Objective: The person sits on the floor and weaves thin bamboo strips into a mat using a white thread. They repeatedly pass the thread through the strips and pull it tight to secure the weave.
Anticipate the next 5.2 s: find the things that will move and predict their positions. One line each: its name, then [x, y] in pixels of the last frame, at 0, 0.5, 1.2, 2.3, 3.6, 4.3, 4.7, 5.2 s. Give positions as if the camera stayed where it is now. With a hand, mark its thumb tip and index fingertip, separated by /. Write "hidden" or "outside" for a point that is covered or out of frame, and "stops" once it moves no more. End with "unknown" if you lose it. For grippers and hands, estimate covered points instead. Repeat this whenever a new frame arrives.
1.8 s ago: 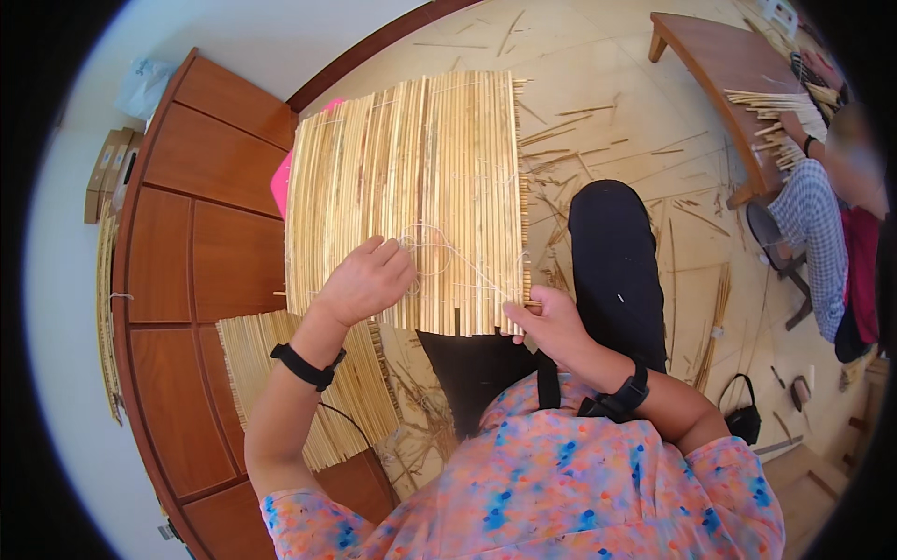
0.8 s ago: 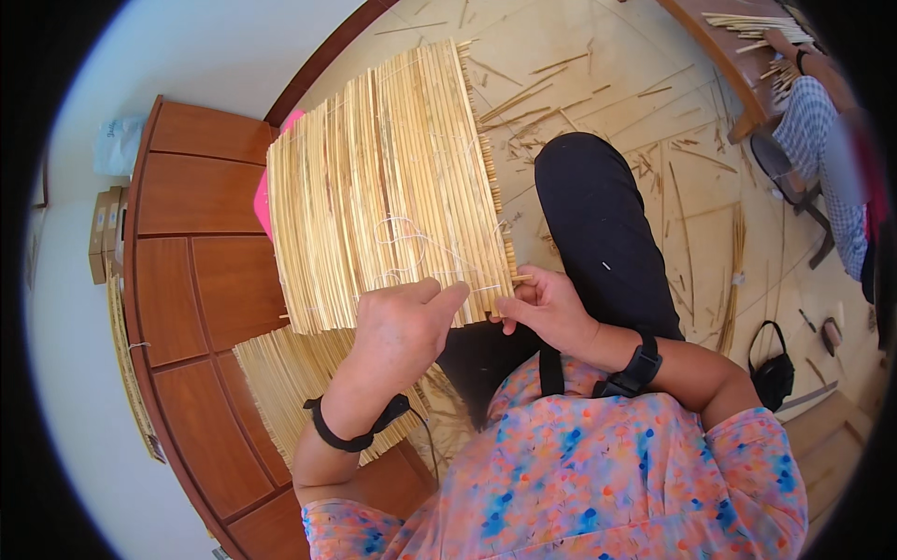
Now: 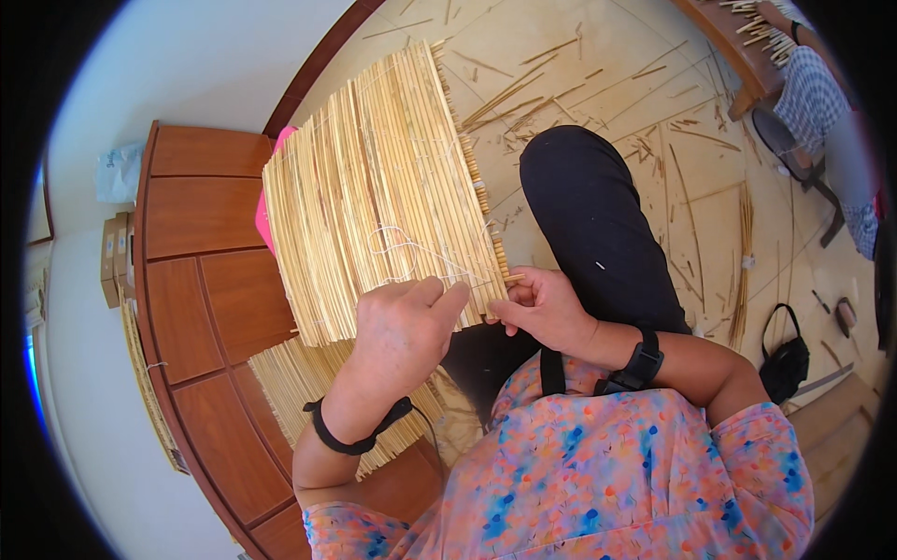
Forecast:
woven bamboo strip mat: [378, 199] [378, 198] [377, 197] [356, 174] [391, 228] [424, 222] [419, 228] [420, 229]
white thread with needle: [418, 249] [419, 249] [402, 242] hidden [450, 338] [414, 281] stops
left hand: [444, 312]/[457, 294] [445, 312]/[455, 296] [464, 307]/[458, 303] [498, 209]/[493, 210] [432, 339]/[437, 327] [382, 354]/[387, 344] [384, 350]/[387, 338] [383, 348]/[388, 335]
right hand: [488, 305]/[481, 291] [488, 304]/[484, 292] [487, 304]/[482, 291] [556, 228]/[543, 218] [476, 352]/[475, 314] [477, 354]/[429, 343] [481, 355]/[425, 351] [468, 371]/[428, 361]

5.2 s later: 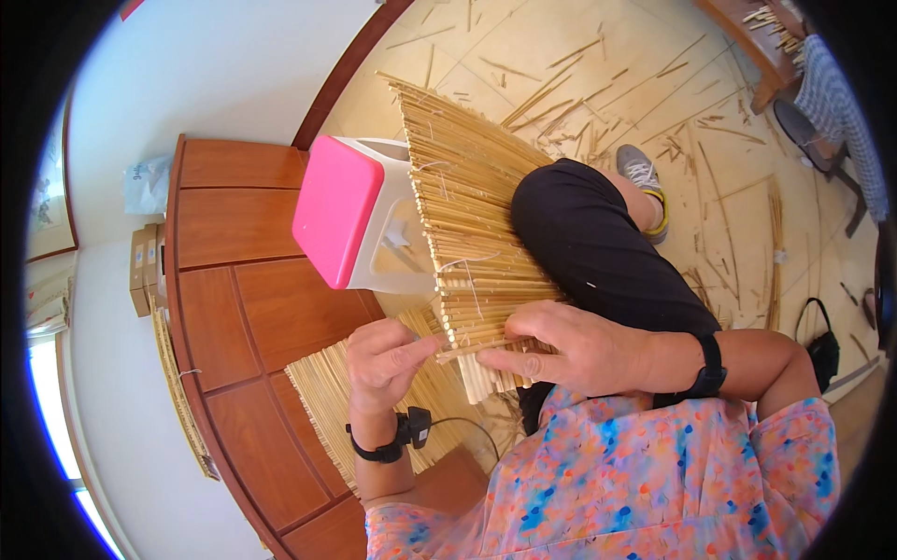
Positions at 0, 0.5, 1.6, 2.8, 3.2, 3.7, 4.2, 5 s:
left hand: [433, 352]/[440, 338] [439, 356]/[459, 342] [434, 352]/[447, 345] [452, 361]/[455, 349] [453, 362]/[458, 348] [455, 355]/[457, 347] [456, 348]/[452, 345] [459, 348]/[455, 343]
right hand: [521, 372]/[483, 363] [518, 365]/[487, 357] [522, 362]/[483, 355] [538, 356]/[484, 356] [538, 357]/[487, 354] [536, 355]/[484, 352] [537, 355]/[480, 351] [545, 357]/[478, 351]

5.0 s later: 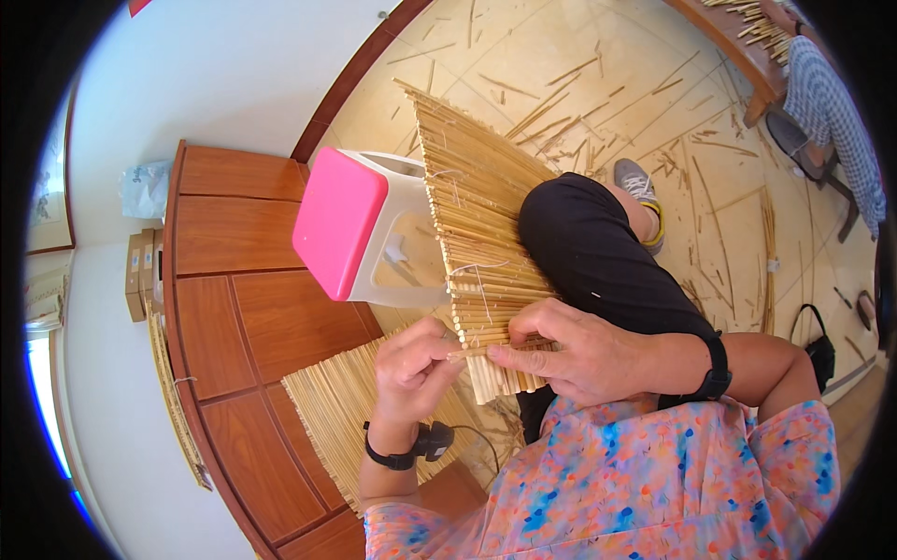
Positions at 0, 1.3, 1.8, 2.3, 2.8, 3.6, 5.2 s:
woven bamboo strip mat: [484, 238] [484, 237] [488, 224] [476, 224] [367, 293] [391, 252] [395, 248]
white thread with needle: [481, 286] [478, 288] [481, 282] [469, 293] [463, 416] [504, 340] hidden
left hand: [466, 355]/[463, 350] [447, 362]/[448, 356] [435, 343]/[433, 322] [457, 281]/[460, 250] [353, 394]/[340, 369] [498, 342]/[490, 327] unknown
right hand: [550, 364]/[488, 357] [539, 369]/[486, 355] [550, 368]/[489, 353] [546, 380]/[492, 361] [514, 392]/[478, 403] [518, 315]/[520, 294] [519, 316]/[527, 297]

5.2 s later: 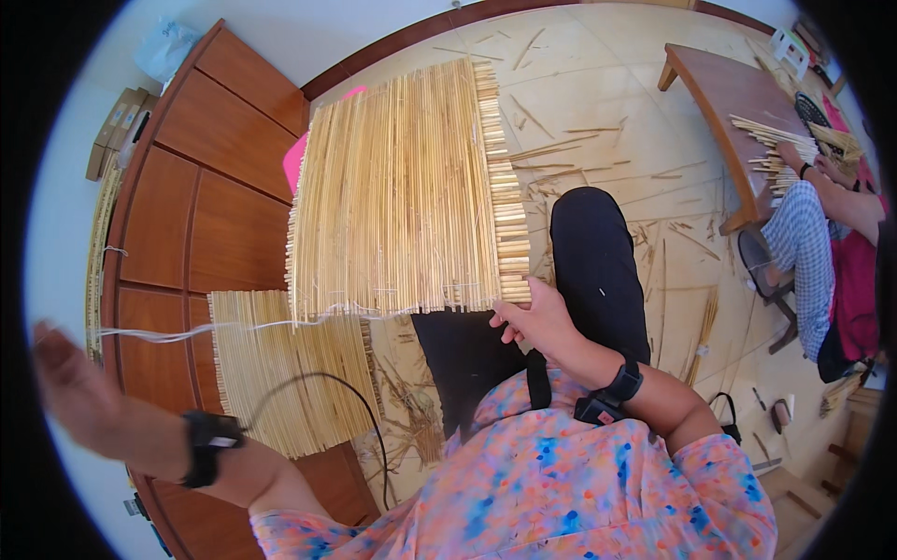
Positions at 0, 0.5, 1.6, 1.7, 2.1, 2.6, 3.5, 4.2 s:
white thread with needle: hidden [419, 314] [441, 342] [394, 303] [424, 261] [428, 259] [432, 256] [435, 254]

